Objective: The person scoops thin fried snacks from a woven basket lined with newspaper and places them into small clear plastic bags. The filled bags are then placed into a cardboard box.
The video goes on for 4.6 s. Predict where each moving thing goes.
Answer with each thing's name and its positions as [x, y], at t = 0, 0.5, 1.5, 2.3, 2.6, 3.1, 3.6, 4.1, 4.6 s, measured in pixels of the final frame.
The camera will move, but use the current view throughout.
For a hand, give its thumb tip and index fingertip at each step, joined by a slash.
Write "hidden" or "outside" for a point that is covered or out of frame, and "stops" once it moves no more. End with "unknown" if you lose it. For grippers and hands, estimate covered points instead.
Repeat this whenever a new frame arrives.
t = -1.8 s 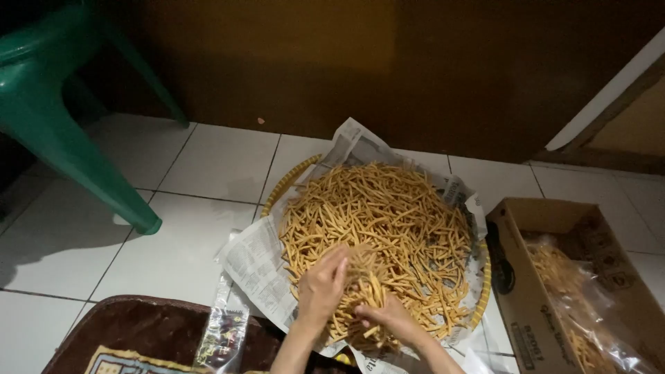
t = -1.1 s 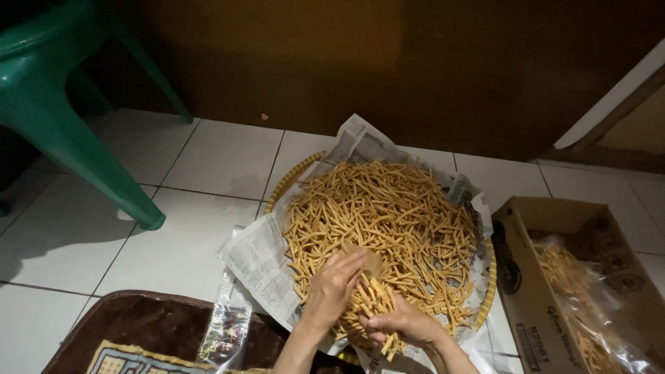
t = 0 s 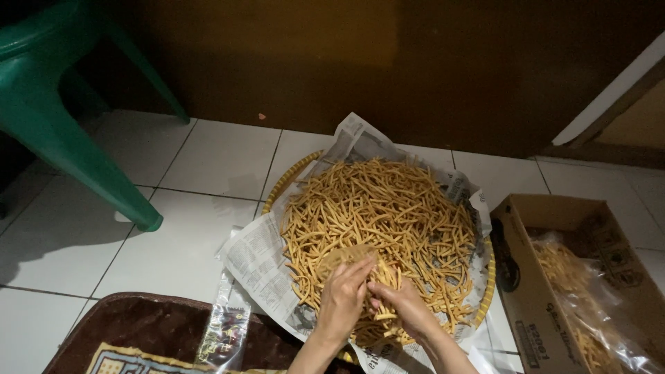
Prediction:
handful of fried snack sticks: [386, 289] [379, 281] [372, 278] [385, 287] [383, 281] hidden hidden hidden hidden
left hand: [371, 281]/[379, 256] [370, 273]/[371, 260] [372, 274]/[373, 259] [362, 285]/[386, 267] [358, 285]/[385, 263] [369, 284]/[382, 265] [361, 293]/[376, 271] [359, 288]/[378, 266] [359, 293]/[383, 271]
right hand: [368, 285]/[371, 262] [358, 285]/[376, 259] [359, 285]/[370, 250] [371, 289]/[359, 276] [369, 290]/[365, 265] [367, 289]/[393, 241] [376, 299]/[369, 249] [363, 301]/[381, 239] [373, 295]/[375, 290]

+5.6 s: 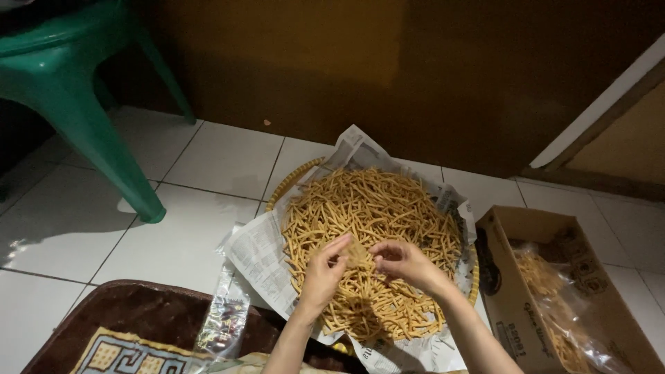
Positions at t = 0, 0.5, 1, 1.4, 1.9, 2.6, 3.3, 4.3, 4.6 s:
small clear plastic bag: [351, 265] [344, 269] [336, 272] [331, 268] [356, 270] [365, 259] [342, 244] stops
left hand: [348, 257]/[352, 237] [349, 259]/[354, 236] [344, 260]/[348, 235] [340, 253]/[341, 229] [362, 297]/[363, 278] [369, 292]/[367, 270] [354, 263]/[352, 253] [360, 269]/[358, 259] [361, 269]/[359, 261]
right hand: [375, 265]/[369, 261] [353, 256]/[350, 249] [341, 260]/[336, 257] [333, 263]/[334, 262] [371, 233]/[372, 232] [388, 219]/[385, 218] [401, 288]/[402, 286] [406, 281]/[399, 271] [405, 287]/[413, 291]

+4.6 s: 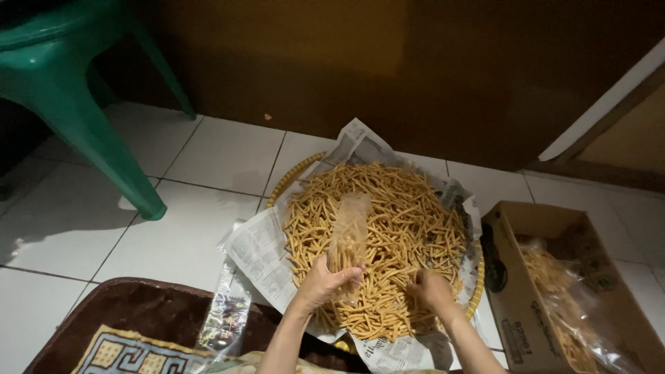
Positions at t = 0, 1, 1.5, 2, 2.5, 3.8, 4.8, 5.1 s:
small clear plastic bag: [348, 243] [378, 266] [376, 279] [369, 286] [364, 283] [350, 249] [362, 255] [375, 265]
pair of fried snack sticks: hidden hidden hidden hidden hidden hidden [412, 272] [435, 235]
left hand: [362, 269]/[360, 261] [377, 298]/[370, 271] [377, 302]/[374, 271] [376, 298]/[378, 281] [376, 295]/[375, 275] [367, 274]/[361, 258] [369, 285]/[364, 263] [371, 300]/[377, 271]
right hand: [408, 285]/[416, 289] [401, 251]/[395, 252] [408, 261]/[393, 262] [390, 258]/[378, 269] [380, 273]/[378, 276] [404, 293]/[408, 282] [419, 272]/[417, 263] [458, 239]/[452, 229]

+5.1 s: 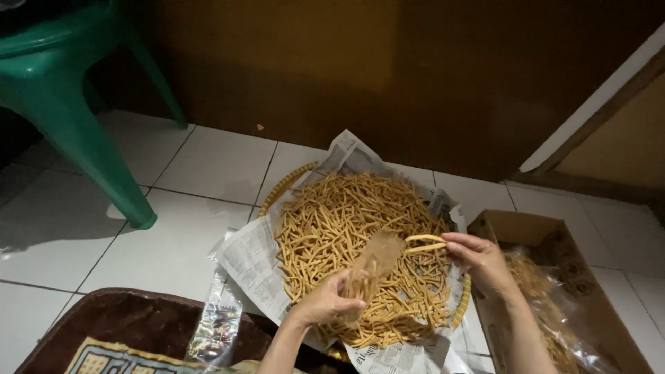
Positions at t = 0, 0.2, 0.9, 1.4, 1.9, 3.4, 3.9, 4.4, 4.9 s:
small clear plastic bag: [369, 272] [375, 277] [369, 297] [370, 306] [360, 306] [371, 289] [415, 281] [543, 279] [538, 288]
pair of fried snack sticks: [426, 243] [423, 238] [385, 277] [378, 296] hidden hidden hidden hidden hidden
left hand: [365, 306]/[370, 278] [368, 314]/[367, 277] [368, 319]/[375, 301] [369, 320]/[380, 301] [362, 290]/[363, 303] [371, 306]/[372, 292] [362, 302]/[369, 300] [348, 277]/[356, 276] [349, 273]/[357, 272]
right hand: [448, 246]/[442, 236] [448, 242]/[441, 230] [405, 265]/[393, 267] [393, 283]/[383, 286] [372, 284]/[367, 292] [382, 257]/[394, 243] [458, 247]/[438, 263] [584, 266]/[562, 268] [471, 326]/[471, 327]

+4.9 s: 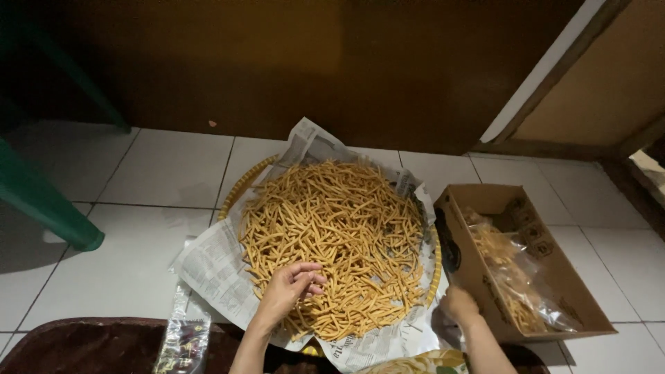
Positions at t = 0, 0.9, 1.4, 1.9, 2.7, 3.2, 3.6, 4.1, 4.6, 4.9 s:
small clear plastic bag: hidden hidden [439, 322] [452, 307] [340, 300] [329, 297] [333, 285] [317, 296] [314, 312] [321, 315]
left hand: [313, 270]/[323, 267] [316, 275]/[325, 272] [335, 288]/[338, 277] [339, 294]/[343, 282] [339, 284]/[334, 286] [331, 277]/[334, 276] [331, 278]/[335, 273] [321, 272]/[318, 276] [320, 274]/[321, 268] [324, 281]/[319, 280]
right hand: [446, 301]/[446, 301] [437, 307]/[436, 307] [438, 311]/[436, 312] [448, 283]/[446, 281] [362, 281]/[359, 277] [455, 310]/[454, 313] [354, 285]/[362, 237] [322, 283]/[318, 277] [321, 284]/[321, 282] [327, 288]/[334, 292]

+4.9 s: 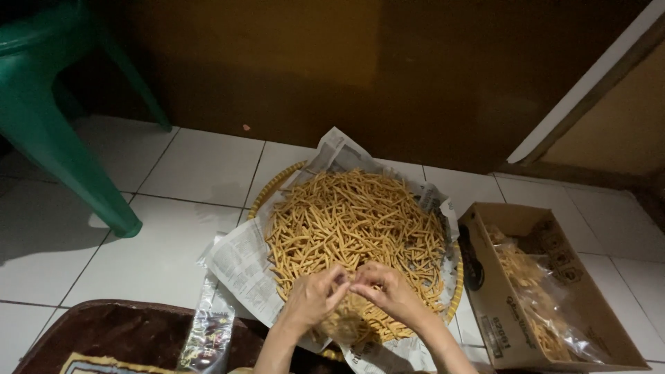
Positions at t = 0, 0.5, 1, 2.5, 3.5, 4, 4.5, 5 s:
small clear plastic bag: [343, 316] [362, 301] [353, 265] [358, 268] [355, 267] [352, 266] [342, 267] [342, 255]
handful of fried snack sticks: hidden hidden hidden hidden [407, 245] [402, 263] [367, 272] [354, 258]
left hand: [347, 283]/[342, 282] [344, 279]/[344, 277] [337, 274]/[338, 245] [343, 271]/[348, 250] [343, 270]/[345, 251] [340, 264]/[345, 244] [345, 264]/[338, 244] [342, 250]/[336, 231]
right hand: [352, 289]/[357, 295] [369, 270]/[372, 237] [416, 226]/[429, 207] [404, 249]/[411, 255] [400, 249]/[406, 239] [415, 273]/[400, 252] [356, 280]/[381, 252] [349, 285]/[353, 242]

